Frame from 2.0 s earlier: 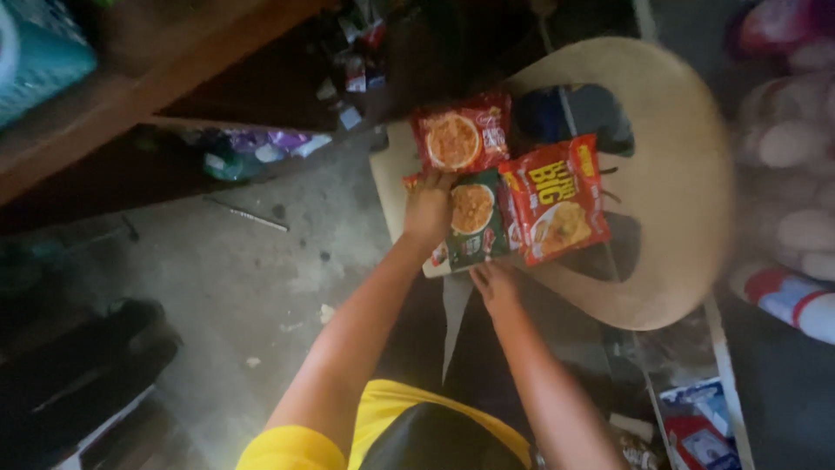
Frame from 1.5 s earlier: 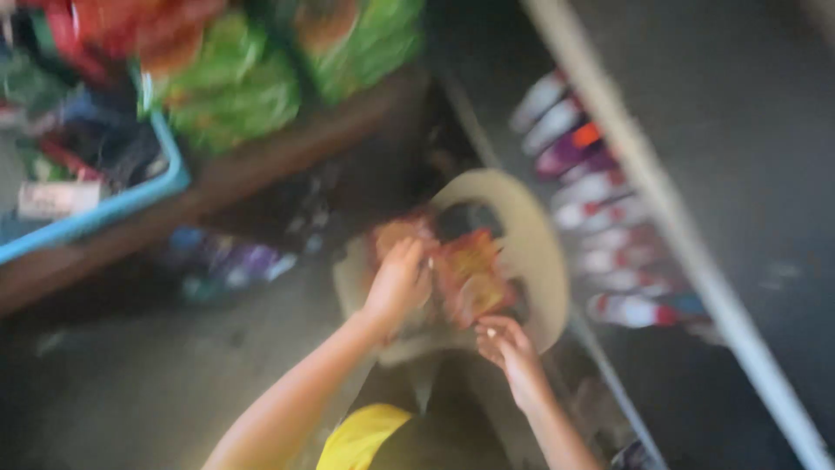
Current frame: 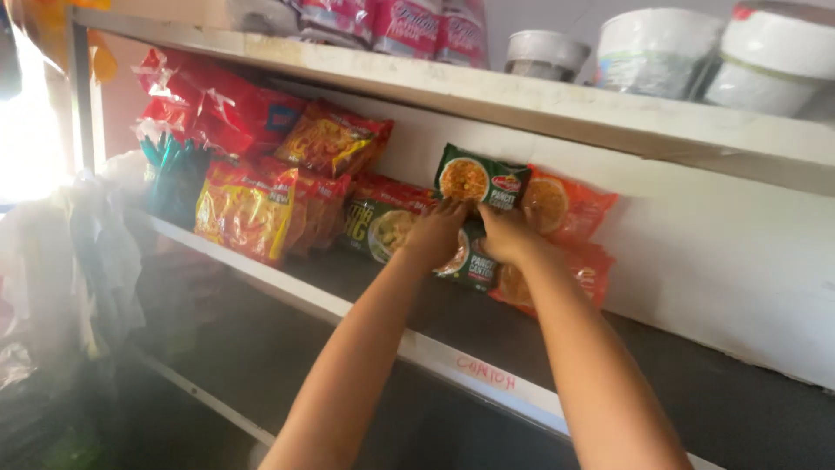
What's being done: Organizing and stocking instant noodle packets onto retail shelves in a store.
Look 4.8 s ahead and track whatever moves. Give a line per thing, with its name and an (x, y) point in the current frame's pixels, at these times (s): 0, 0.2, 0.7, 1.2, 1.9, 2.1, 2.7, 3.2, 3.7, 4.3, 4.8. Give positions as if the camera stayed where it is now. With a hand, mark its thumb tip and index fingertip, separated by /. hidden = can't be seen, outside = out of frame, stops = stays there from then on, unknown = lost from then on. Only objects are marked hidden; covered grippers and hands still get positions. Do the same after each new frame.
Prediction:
green Pancit Canton noodle packet: (481, 181) (487, 184) (457, 199) (287, 357) outside outside outside outside stops
green Pancit Canton noodle packet: hidden hidden hidden hidden hidden hidden hidden hidden (496, 145) (496, 145) (501, 174)
left hand: (452, 235)/(468, 203) (458, 250)/(467, 215) (432, 194)/(367, 145) (285, 360)/(267, 348) outside outside outside outside (277, 360)/(269, 308) (434, 160)/(437, 121) (477, 170)/(457, 142)
right hand: (483, 239)/(481, 205) (485, 243)/(483, 218) (506, 203)/(519, 173) (363, 368)/(368, 345) outside outside outside outside (426, 412)/(413, 379) (602, 176)/(602, 157) (547, 186)/(540, 147)

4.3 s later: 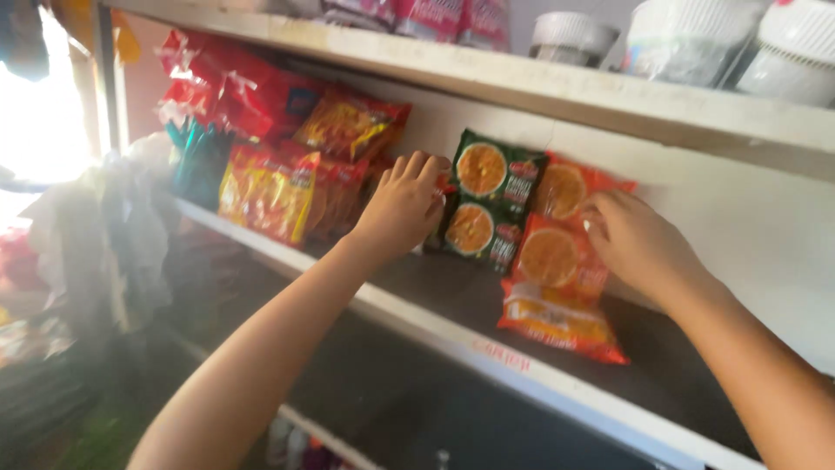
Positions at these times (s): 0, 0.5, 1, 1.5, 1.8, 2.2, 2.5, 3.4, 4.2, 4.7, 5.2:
green Pancit Canton noodle packet: (498, 172) (496, 196) (509, 183) (470, 189) (342, 295) outside outside outside outside stops
left hand: (437, 201)/(442, 166) (473, 191)/(455, 161) (488, 182)/(481, 157) (431, 176)/(422, 155) (301, 297)/(272, 286) outside outside outside (297, 395)/(286, 339) (446, 266)/(471, 189) (521, 159)/(547, 135)
right hand: (590, 225)/(592, 206) (538, 212)/(533, 173) (531, 205)/(541, 178) (499, 219)/(502, 189) (392, 330)/(387, 307) outside outside outside (381, 450)/(373, 416) (591, 305)/(579, 276) (611, 170)/(593, 136)

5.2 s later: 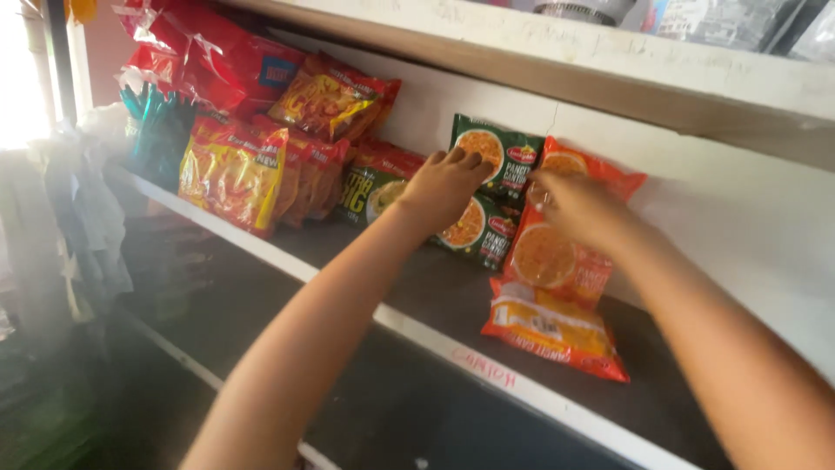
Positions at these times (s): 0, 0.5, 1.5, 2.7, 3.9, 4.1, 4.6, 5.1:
green Pancit Canton noodle packet: (475, 228) (476, 226) (309, 336) outside hidden hidden hidden hidden
left hand: (462, 192)/(487, 170) (472, 211)/(482, 182) (278, 328)/(289, 312) outside (391, 336)/(414, 288) (428, 279)/(457, 233) (478, 129)/(499, 105) (486, 151)/(512, 107)
right hand: (546, 208)/(532, 173) (503, 224)/(497, 183) unknown

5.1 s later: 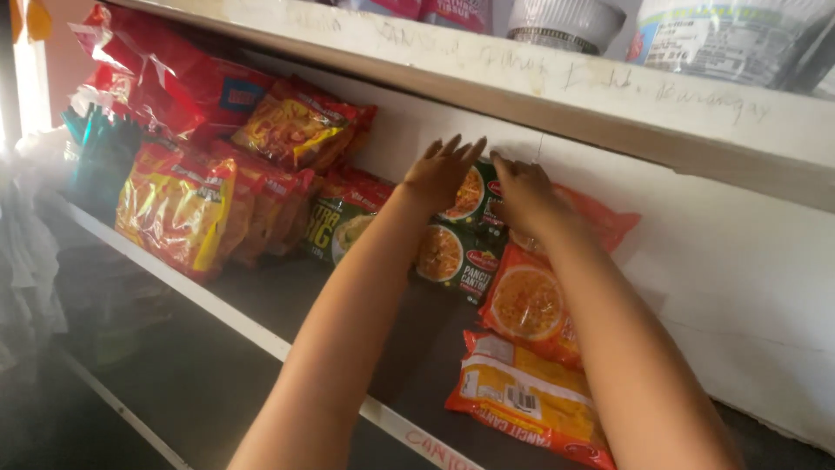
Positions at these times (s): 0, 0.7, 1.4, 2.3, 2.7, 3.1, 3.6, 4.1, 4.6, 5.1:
green Pancit Canton noodle packet: (475, 193) (482, 173) (224, 381) outside outside outside outside outside stops
left hand: (452, 190)/(480, 143) (473, 145)/(489, 90) (200, 318)/(209, 318) outside outside outside outside outside outside/(151, 442) (488, 308)/(522, 236)
right hand: (501, 204)/(497, 155) (553, 146)/(544, 117) (366, 351)/(383, 301) outside outside outside outside outside outside (692, 420)/(688, 357)

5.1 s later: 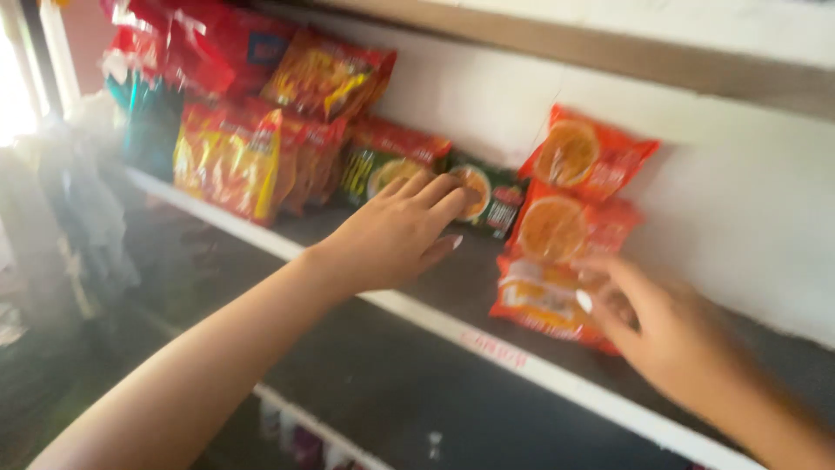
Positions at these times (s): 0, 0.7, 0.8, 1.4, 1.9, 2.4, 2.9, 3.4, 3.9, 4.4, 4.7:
green Pancit Canton noodle packet: (485, 196) (511, 213) (510, 200) (471, 125) (321, 329) outside outside outside outside outside outside
left hand: (453, 240)/(470, 193) (505, 187)/(515, 174) (509, 176)/(519, 164) (414, 105)/(397, 74) (264, 310)/(261, 303) (294, 451)/(287, 447) outside outside outside outside outside/(281, 452)
right hand: (582, 304)/(582, 269) (533, 210)/(538, 179) (529, 194)/(535, 170) unknown

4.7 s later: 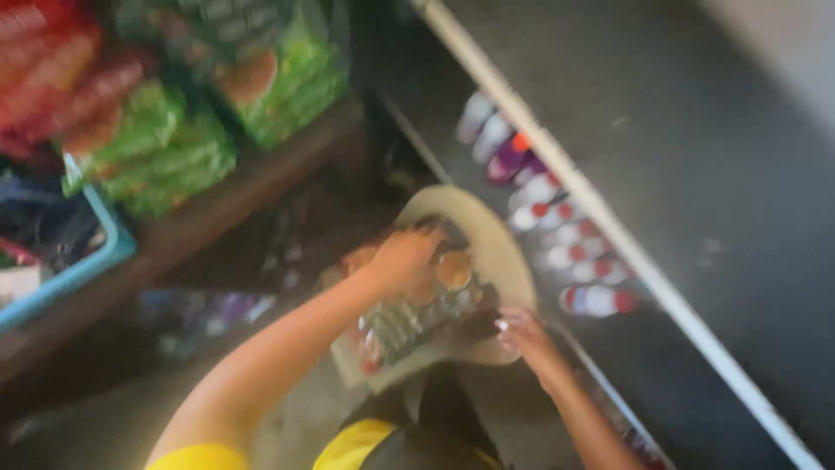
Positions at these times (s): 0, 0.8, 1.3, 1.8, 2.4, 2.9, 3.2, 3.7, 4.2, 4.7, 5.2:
green Pancit Canton noodle packet: hidden hidden hidden hidden hidden hidden outside (425, 285) (430, 291) (419, 305) (419, 305)

